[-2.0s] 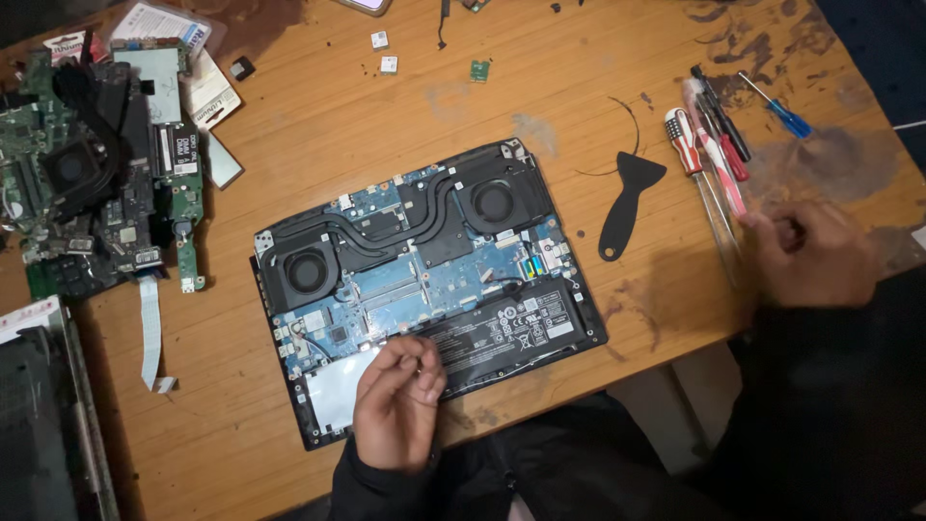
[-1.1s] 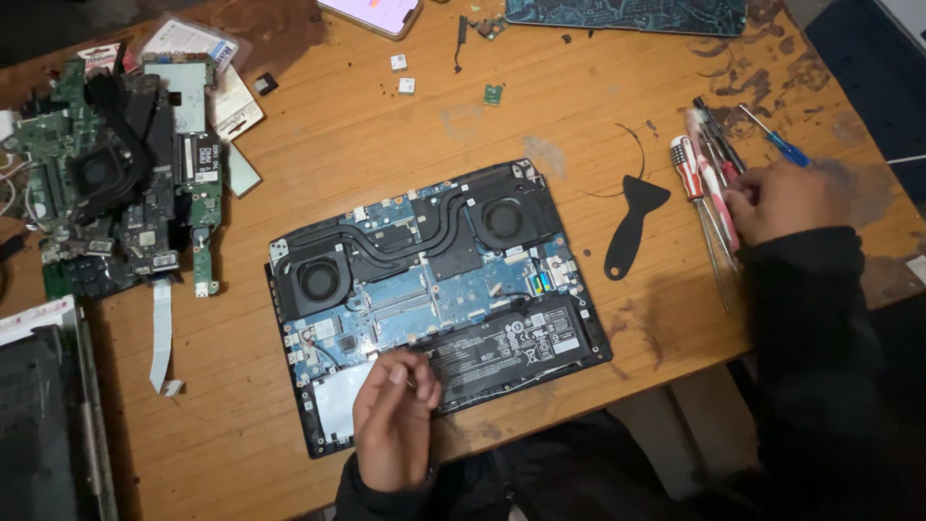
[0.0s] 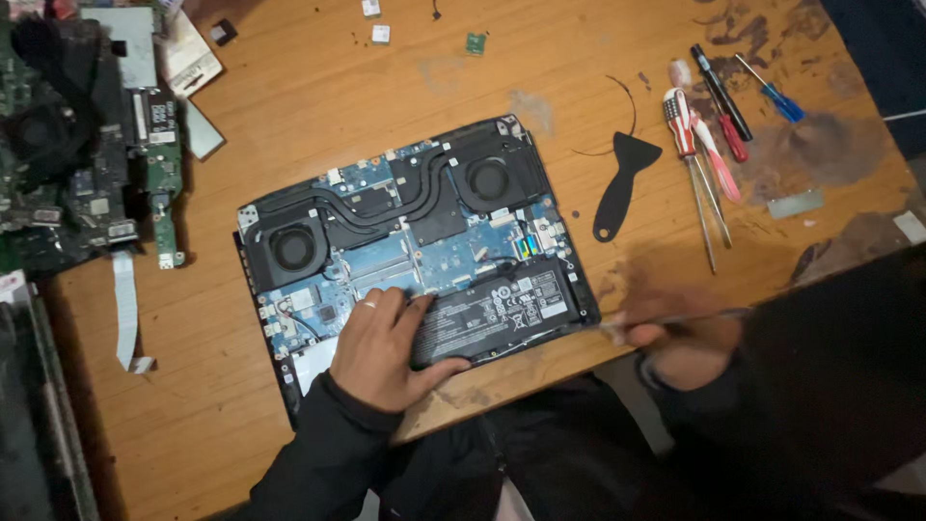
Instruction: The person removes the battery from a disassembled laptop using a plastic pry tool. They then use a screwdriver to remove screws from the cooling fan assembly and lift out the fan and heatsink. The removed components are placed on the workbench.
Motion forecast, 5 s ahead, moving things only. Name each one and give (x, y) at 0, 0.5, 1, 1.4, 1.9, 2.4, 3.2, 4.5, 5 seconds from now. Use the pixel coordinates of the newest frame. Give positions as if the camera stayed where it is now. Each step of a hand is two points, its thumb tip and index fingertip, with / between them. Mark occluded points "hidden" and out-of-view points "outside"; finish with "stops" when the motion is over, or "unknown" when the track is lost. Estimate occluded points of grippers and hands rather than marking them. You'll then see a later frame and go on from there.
black Acer laptop battery: (485, 316) (485, 316) (485, 316) (485, 316) (482, 317) (480, 317) (488, 338) (136, 432) (74, 420)
thin metal pry tool: (663, 320) (646, 324) (634, 318) (630, 314) (628, 297) (618, 309) (712, 225) hidden hidden
left hand: (462, 366)/(423, 294) (464, 370)/(427, 296) (465, 372)/(427, 297) (464, 364)/(429, 296) (473, 361)/(439, 296) (471, 362)/(441, 298) (468, 381)/(440, 320) (205, 442)/(137, 471) (152, 412)/(80, 453)
right hand: (637, 323)/(632, 310) (611, 335)/(614, 320) (609, 321)/(611, 324) (603, 320)/(607, 325) (611, 285)/(608, 301) (602, 326)/(606, 334) (678, 211)/(711, 241) unknown

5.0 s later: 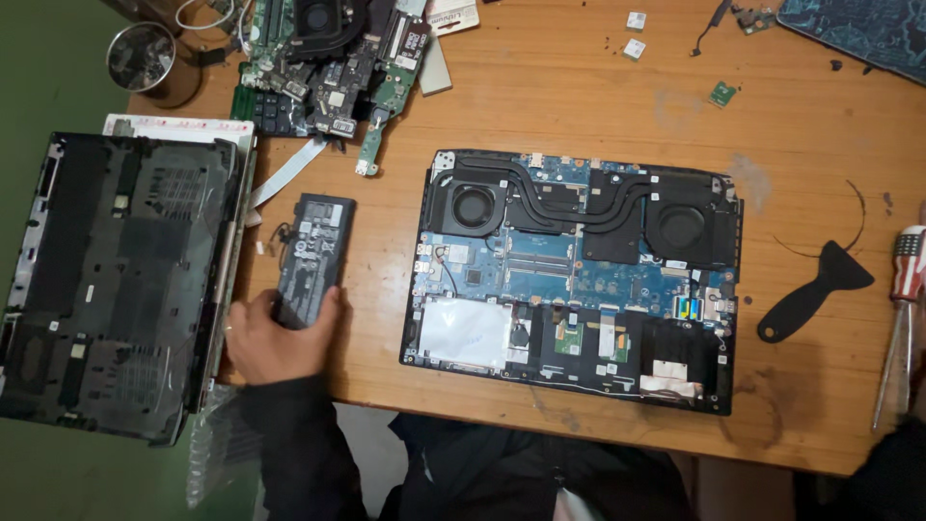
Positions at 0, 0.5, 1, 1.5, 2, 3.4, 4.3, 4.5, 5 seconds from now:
black Acer laptop battery: (308, 275) (323, 271) (323, 267) (325, 267) (328, 267) (299, 261) (332, 284) stops
left hand: (333, 290)/(275, 294) (312, 289)/(314, 269) (311, 277)/(322, 267) (316, 280)/(322, 271) (336, 291)/(328, 285) (308, 316)/(289, 308) (362, 335)/(347, 319) (406, 380)/(392, 357) (431, 322)/(422, 305)

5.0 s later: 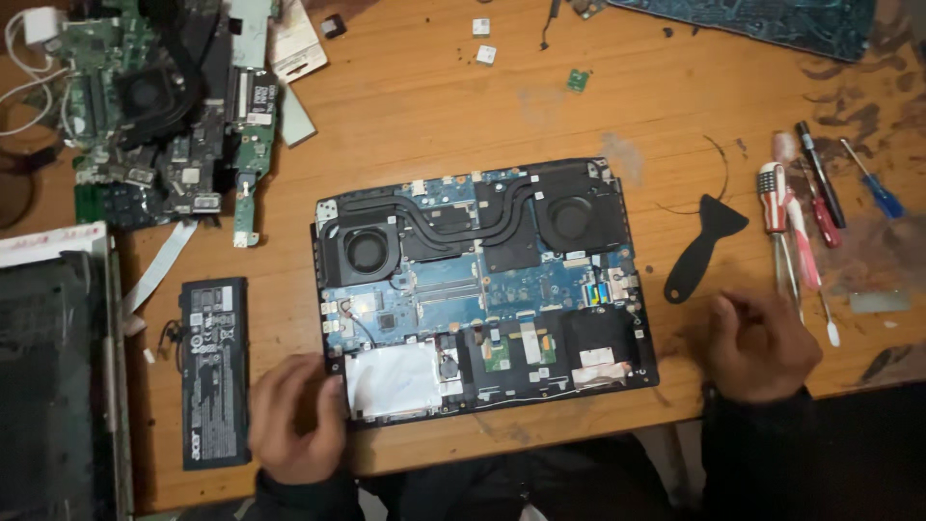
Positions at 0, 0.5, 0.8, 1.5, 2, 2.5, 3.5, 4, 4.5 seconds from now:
red and white flag-pattern screwdriver: (777, 233) (777, 233) (777, 233) (860, 175) (725, 72) (606, 79) (558, 186) (555, 197) (558, 210)
left hand: (329, 374)/(313, 360) (234, 250)/(225, 242) (344, 240)/(336, 226) (337, 236)/(331, 223) (312, 222)/(305, 210) (344, 188)/(340, 183) (528, 242)/(535, 223) (529, 243)/(535, 229) (542, 242)/(552, 224)
right hand: (718, 298)/(730, 293) (863, 208)/(855, 215) (770, 255)/(809, 263) (844, 228)/(852, 245) (684, 128)/(675, 127) (571, 117)/(570, 115) (538, 219)/(542, 210) (545, 227)/(551, 191) (547, 212)/(544, 197)

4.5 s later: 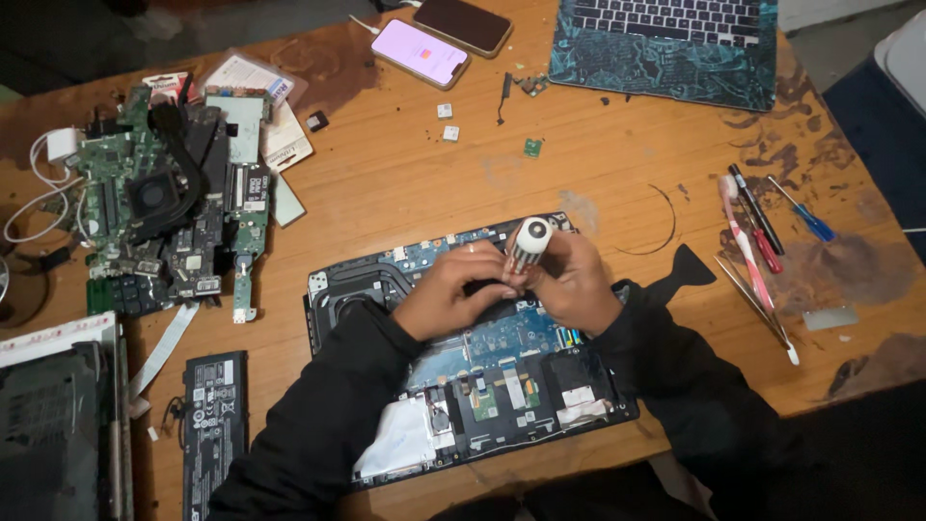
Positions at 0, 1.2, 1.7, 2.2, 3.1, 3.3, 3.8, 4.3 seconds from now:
red and white flag-pattern screwdriver: (518, 266) (513, 271) (513, 259) (511, 266) (481, 281) stops
left hand: (514, 296)/(521, 279) (506, 289)/(501, 278) (510, 281)/(512, 276) (517, 297)/(500, 280) (470, 314)/(475, 308) (473, 314)/(476, 307) (473, 319)/(465, 305) (481, 328)/(475, 306)
right hand: (516, 269)/(512, 256) (502, 290)/(507, 274) (511, 273)/(502, 269) (510, 273)/(510, 270) (483, 284)/(476, 291) (479, 289)/(472, 297) (477, 295)/(466, 297) (475, 303)/(475, 286)

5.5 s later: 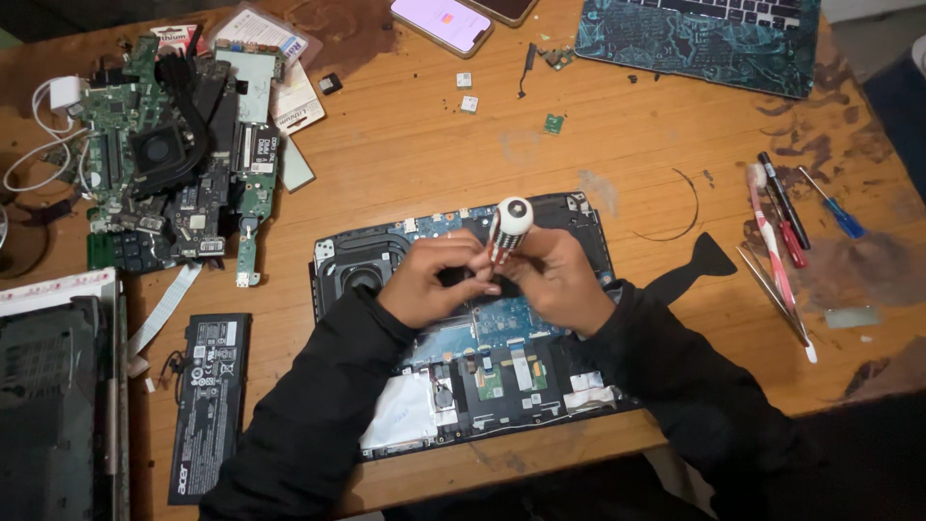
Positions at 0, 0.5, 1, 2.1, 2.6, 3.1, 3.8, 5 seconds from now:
red and white flag-pattern screwdriver: (501, 252) (500, 258) (496, 260) (505, 160) (478, 163) (479, 148) (483, 155) (479, 171)
left hand: (494, 290)/(492, 270) (494, 297)/(489, 279) (500, 307)/(479, 284) (443, 217)/(451, 202) (467, 217)/(467, 191) (482, 207)/(471, 192) (481, 207)/(475, 194) (474, 203)/(462, 195)
right hand: (496, 265)/(489, 259) (500, 264)/(493, 228) (492, 279)/(491, 268) (494, 167)/(487, 171) (490, 173)/(472, 177) (490, 166)/(470, 171) (475, 172)/(473, 164) (464, 193)/(476, 180)

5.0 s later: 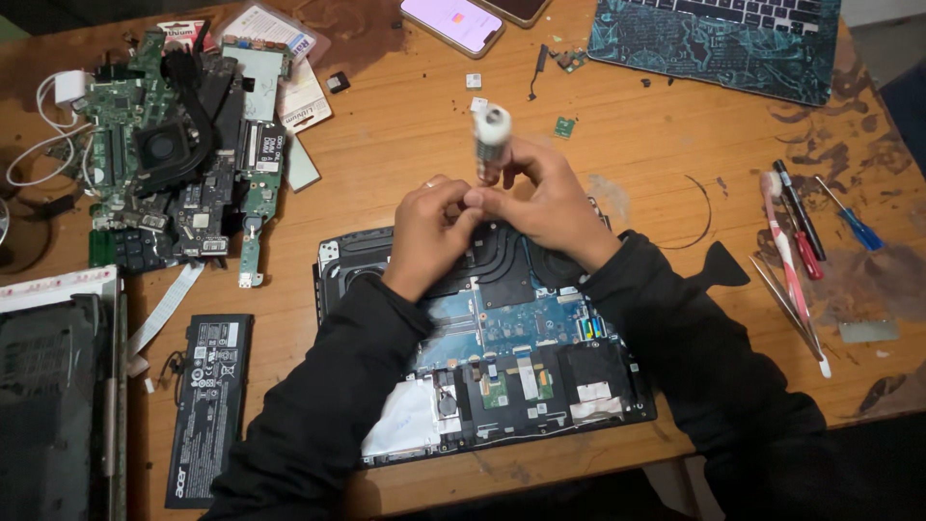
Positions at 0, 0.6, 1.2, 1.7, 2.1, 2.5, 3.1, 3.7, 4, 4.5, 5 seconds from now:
red and white flag-pattern screwdriver: (489, 175) (464, 198) (456, 223) (457, 250) (445, 254) (457, 262) (461, 243) (471, 212) (469, 213) (458, 216) (455, 230)
left hand: (483, 207)/(471, 198) (464, 251)/(464, 233) (466, 275)/(467, 263) (475, 284)/(460, 266) (463, 277)/(459, 273) (475, 283)/(464, 269) (480, 283)/(460, 261) (462, 254)/(465, 245) (459, 254)/(462, 245) (462, 258)/(461, 244) (470, 258)/(460, 240)
right hand: (473, 198)/(485, 185) (470, 217)/(460, 211) (467, 243)/(455, 241) (448, 270)/(456, 245) (459, 273)/(457, 249) (466, 269)/(449, 252) (474, 256)/(462, 253) (480, 221)/(462, 223) (481, 221)/(461, 224) (462, 236)/(462, 217) (463, 241)/(453, 242)

